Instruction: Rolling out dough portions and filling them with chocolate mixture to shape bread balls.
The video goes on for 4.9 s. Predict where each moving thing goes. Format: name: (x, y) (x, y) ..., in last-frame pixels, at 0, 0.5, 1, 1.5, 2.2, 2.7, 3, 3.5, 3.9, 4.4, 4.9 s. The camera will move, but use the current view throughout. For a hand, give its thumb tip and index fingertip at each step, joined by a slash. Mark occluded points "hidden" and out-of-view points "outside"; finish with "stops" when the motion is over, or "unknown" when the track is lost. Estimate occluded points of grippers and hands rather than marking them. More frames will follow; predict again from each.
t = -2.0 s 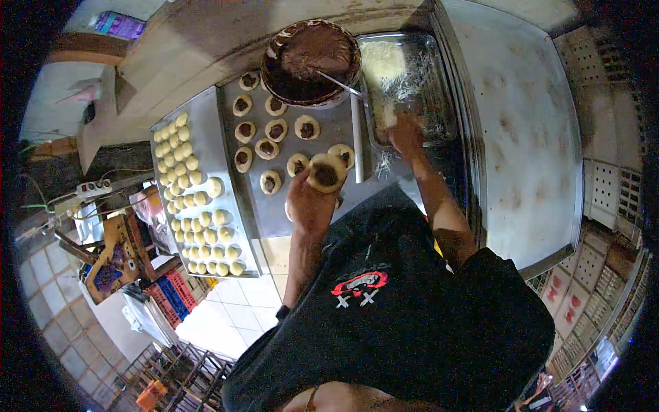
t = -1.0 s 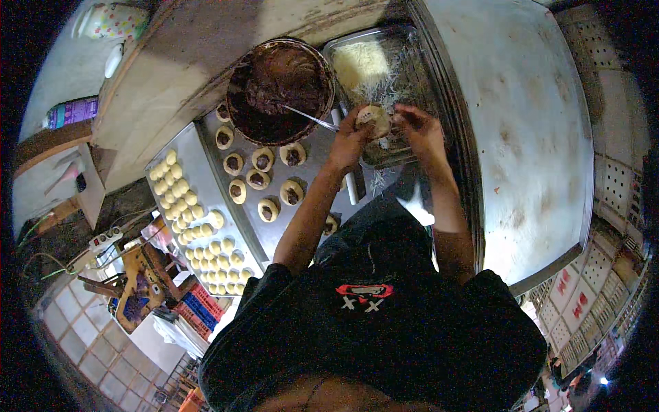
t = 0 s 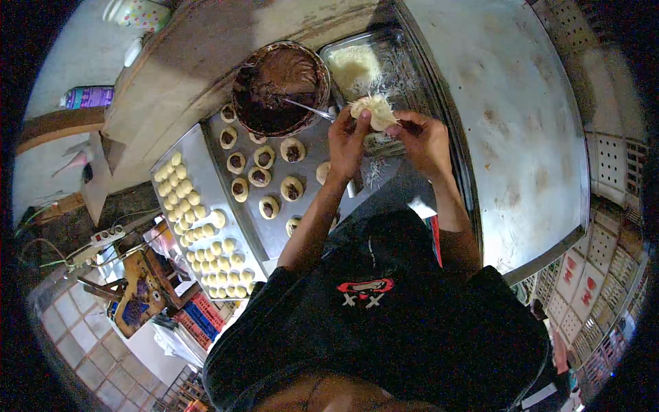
chocolate-filled dough piece: (374, 111) (353, 153) (325, 203) (310, 248) (336, 277) (398, 279) (454, 279) (513, 255) stops
chocolate-filled dough piece: (292, 226) (292, 226) (292, 226) (292, 226) (292, 226) (292, 226) (292, 226) (295, 223) (296, 222) (298, 220) (280, 216)
left hand: (364, 112)/(367, 104) (352, 161)/(355, 136) (328, 206)/(322, 187) (311, 234)/(303, 220) (334, 234)/(357, 237) (401, 235)/(414, 247) (462, 283)/(464, 262) (503, 256)/(525, 240) (325, 203)/(316, 188) (295, 230)/(288, 223) (266, 237)/(269, 194)
right hand: (391, 132)/(395, 116) (370, 163)/(371, 147) (343, 206)/(338, 192) (323, 239)/(318, 233) (345, 288)/(347, 285) (413, 287)/(412, 282) (456, 288)/(458, 288) (505, 283)/(512, 284) (506, 241)/(521, 231) (400, 153)/(407, 138) (375, 59)/(380, 37)

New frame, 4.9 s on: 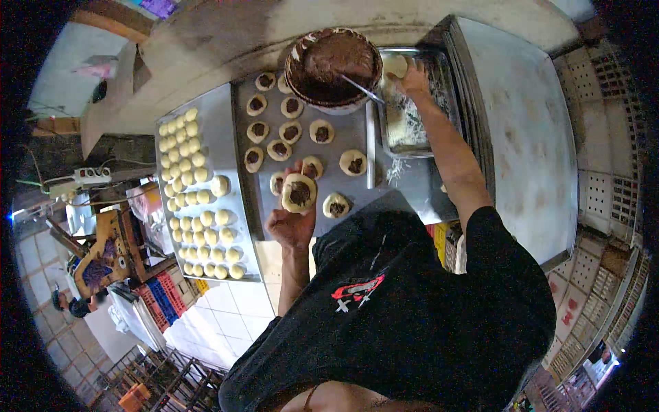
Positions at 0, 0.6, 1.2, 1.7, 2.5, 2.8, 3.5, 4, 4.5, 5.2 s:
chocolate-filled dough piece: (299, 193) (304, 202) (320, 197) (372, 138) (382, 117) (387, 122) (399, 113) (398, 128) (396, 138) (403, 160)
left hand: (282, 211)/(289, 171) (286, 209)/(298, 188) (322, 196)/(324, 185) (372, 135)/(377, 129) (387, 117)/(387, 109) (389, 123)/(394, 117) (387, 109)/(391, 101) (401, 139)/(405, 116) (396, 145)/(393, 125) (394, 170)/(412, 150)
right hand: (388, 76)/(396, 58) (388, 114)/(396, 101) (406, 122)/(406, 116) (409, 119)/(412, 115) (412, 123)/(410, 117) (400, 131)/(400, 123) (406, 127)/(413, 110) (405, 133)/(409, 122) (406, 144)/(407, 133) (406, 174)/(409, 164)

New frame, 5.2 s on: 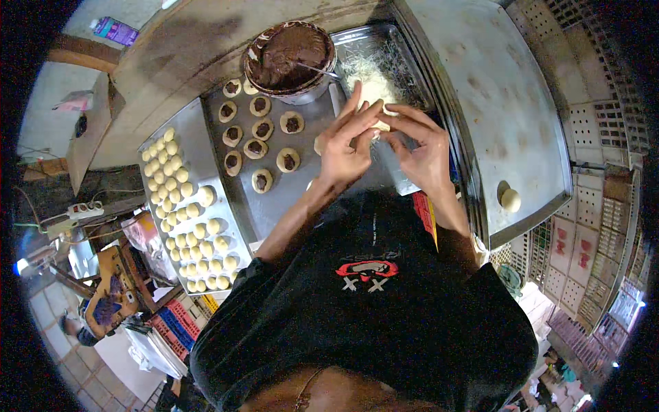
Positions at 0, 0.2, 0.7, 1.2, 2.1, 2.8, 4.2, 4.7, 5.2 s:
chocolate-filled dough piece: (380, 122) (388, 141) (392, 173) (407, 184) (472, 205) (534, 187) stops
chocolate-filled dough piece: (322, 192) (322, 192) (322, 192) (322, 192) (322, 192) (322, 192) (353, 106) (356, 90) (368, 101)
left hand: (373, 133)/(387, 109) (381, 139)/(386, 116) (392, 143)/(397, 164) (413, 156)/(420, 176) (474, 195)/(471, 208) (292, 186)/(291, 170) (346, 103)/(356, 97) (362, 93)/(360, 88) (364, 100)/(366, 91)
right hand: (386, 135)/(386, 124) (399, 144)/(401, 135) (400, 193)/(401, 186) (425, 198)/(427, 190) (471, 210)/(488, 195) (530, 184)/(540, 180) (384, 96)/(387, 90) (372, 96)/(371, 83) (367, 106)/(371, 90)

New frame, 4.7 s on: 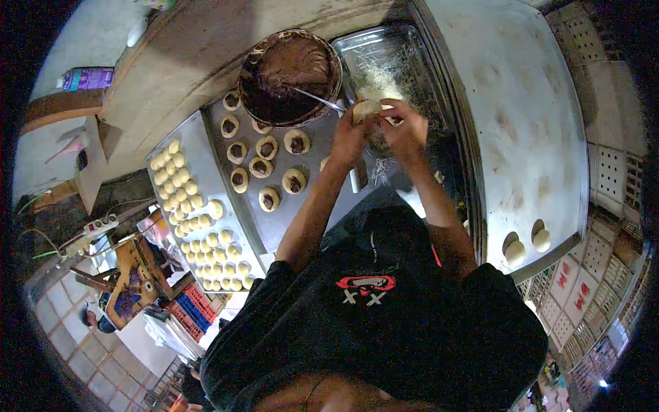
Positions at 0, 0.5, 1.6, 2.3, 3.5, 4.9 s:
chocolate-filled dough piece: (368, 112) (380, 126) (376, 156) (371, 189) (352, 235) (389, 265)
left hand: (373, 116)/(372, 107) (376, 123)/(379, 110) (375, 161)/(374, 135) (365, 173)/(374, 163) (354, 197)/(364, 200) (396, 224)/(402, 243)
right hand: (385, 118)/(385, 102) (378, 131)/(384, 113) (391, 160)/(394, 150) (385, 186)/(384, 177) (361, 243)/(355, 238) (399, 281)/(394, 279)

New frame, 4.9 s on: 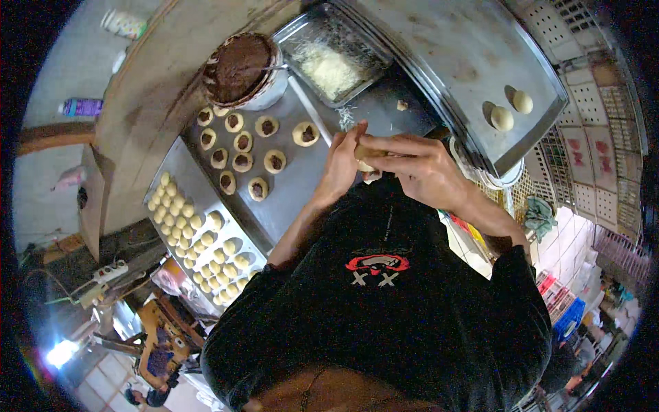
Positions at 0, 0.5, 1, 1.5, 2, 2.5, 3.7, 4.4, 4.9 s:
chocolate-filled dough piece: (368, 156) (444, 134) (476, 86) stops
chocolate-filled dough piece: (275, 161) (275, 161) (275, 161) (275, 161) (275, 161) (272, 154) (309, 76) (327, 80) (305, 66)
left hand: (357, 119)/(379, 147) (436, 103)/(443, 125) (476, 97)/(476, 72) (298, 142)/(289, 132) (271, 178)/(264, 166) (260, 170)/(250, 159) (316, 74)/(316, 71) (323, 82)/(327, 76) (295, 69)/(300, 62)
right hand: (388, 170)/(378, 164) (463, 160)/(457, 142) (502, 139)/(509, 134) (480, 85)/(475, 75) (360, 82)/(358, 68) (349, 74)/(346, 70) (322, 76)/(315, 61) (331, 82)/(329, 69) (324, 71)/(316, 57)

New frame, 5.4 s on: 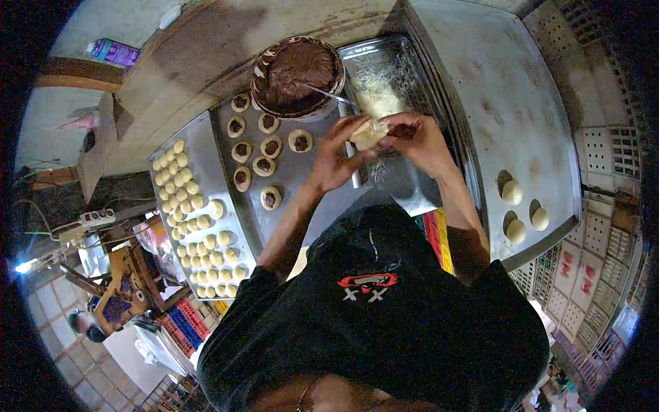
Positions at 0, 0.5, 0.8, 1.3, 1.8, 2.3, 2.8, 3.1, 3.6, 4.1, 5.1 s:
chocolate-filled dough piece: (369, 133) (375, 151) (376, 164) (390, 189) (387, 211) (396, 230) (437, 231) (506, 169) (504, 151) stops
chocolate-filled dough piece: (334, 164) (334, 164) (334, 164) (334, 164) (334, 164) (334, 164) (334, 164) (334, 164) (334, 164) (334, 164) (357, 131)
left hand: (378, 158)/(371, 124) (374, 163)/(367, 144) (371, 165)/(370, 156) (386, 190)/(387, 173) (369, 182)/(392, 198) (403, 191)/(410, 218) (449, 223)/(445, 223) (509, 180)/(512, 159) (463, 154)/(455, 121) (322, 164)/(321, 150) (349, 132)/(360, 120)
right hand: (385, 142)/(383, 128) (387, 160)/(387, 142) (386, 174)/(388, 158) (403, 195)/(400, 184) (396, 225)/(401, 220) (410, 245)/(410, 236) (447, 252)/(445, 247) (481, 250)/(490, 249) (455, 218)/(462, 215) (383, 129)/(389, 119) (389, 120)/(393, 113)

